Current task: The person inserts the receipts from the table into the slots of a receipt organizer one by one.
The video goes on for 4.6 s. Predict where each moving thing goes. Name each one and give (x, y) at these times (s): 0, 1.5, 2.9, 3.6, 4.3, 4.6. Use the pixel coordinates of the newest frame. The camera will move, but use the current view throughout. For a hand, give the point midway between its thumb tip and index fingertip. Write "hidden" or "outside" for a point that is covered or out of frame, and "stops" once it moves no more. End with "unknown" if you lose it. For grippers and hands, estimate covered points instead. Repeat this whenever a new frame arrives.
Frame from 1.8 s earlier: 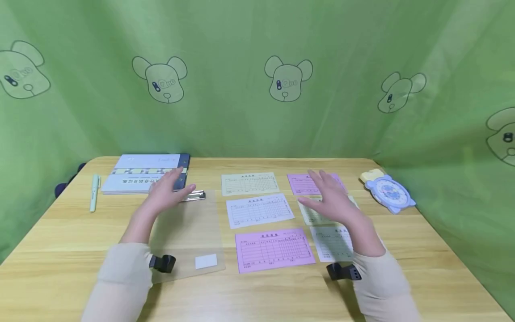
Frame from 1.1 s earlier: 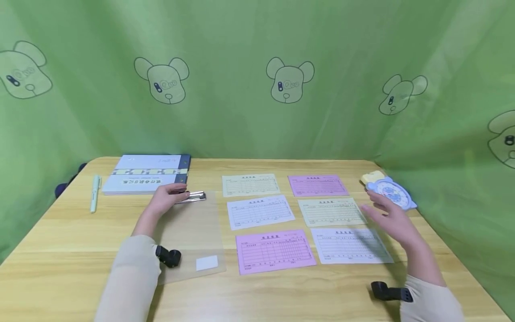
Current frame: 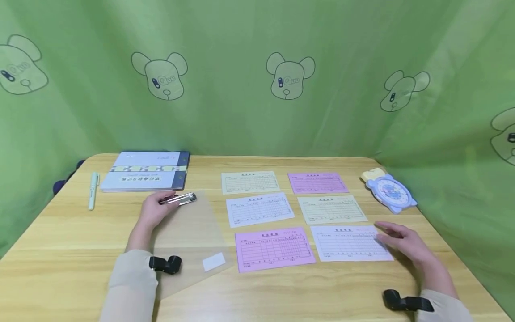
white receipt: (351, 243) (353, 244) (362, 238) (331, 222) (241, 216) (219, 221)
right hand: (387, 228) (385, 229) (399, 228) (365, 211) (282, 202) (260, 206)

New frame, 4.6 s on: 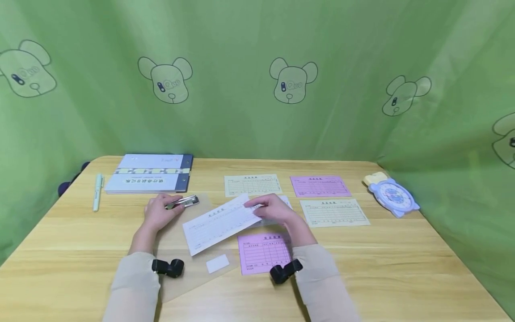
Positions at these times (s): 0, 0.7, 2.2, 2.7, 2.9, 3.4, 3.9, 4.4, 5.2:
white receipt: (222, 224) (191, 227) (180, 222) (181, 221) (182, 221) (191, 218) (209, 214) (199, 216) (181, 218)
right hand: (263, 209) (230, 218) (221, 215) (223, 213) (224, 213) (233, 211) (251, 206) (242, 207) (225, 210)

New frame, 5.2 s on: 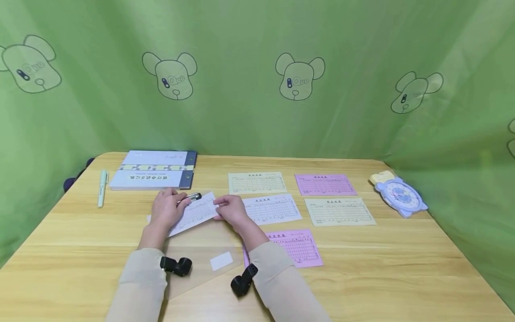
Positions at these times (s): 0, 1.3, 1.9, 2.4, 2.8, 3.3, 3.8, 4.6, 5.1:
right hand: (229, 208) (231, 203) (266, 202) (310, 217) (320, 231) (317, 239) (317, 240) (323, 238) (323, 221)

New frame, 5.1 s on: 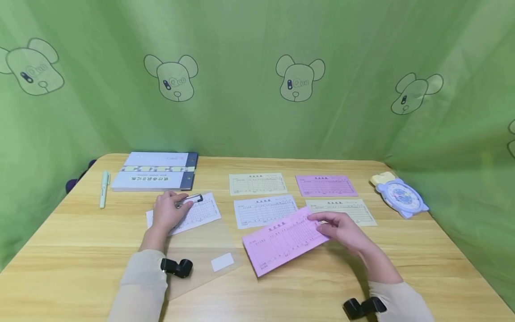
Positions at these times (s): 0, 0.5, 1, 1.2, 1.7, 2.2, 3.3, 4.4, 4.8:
pink receipt: (286, 241) (261, 218) (236, 215) (228, 217) (208, 218) (192, 222) (186, 220) (185, 213) (184, 213)
right hand: (324, 222) (302, 206) (277, 203) (268, 203) (250, 206) (234, 215) (230, 213) (227, 209) (227, 209)

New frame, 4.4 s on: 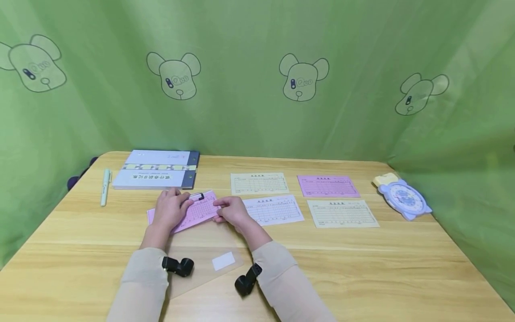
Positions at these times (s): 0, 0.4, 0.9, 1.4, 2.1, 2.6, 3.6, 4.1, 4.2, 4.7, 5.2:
right hand: (228, 209) (228, 208) (234, 206) (266, 191) (340, 182) (369, 188) (373, 205) (374, 210) (374, 211) (379, 205) (377, 206)

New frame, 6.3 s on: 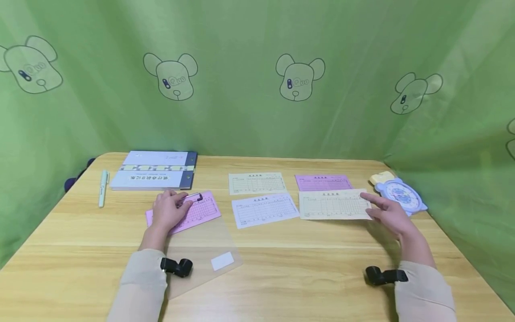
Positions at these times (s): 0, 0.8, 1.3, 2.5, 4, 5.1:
pale yellow receipt: (336, 204) (336, 183) (295, 178) (226, 213) (188, 219) (187, 219)
right hand: (374, 201) (376, 181) (335, 178) (266, 204) (228, 212) (227, 212)

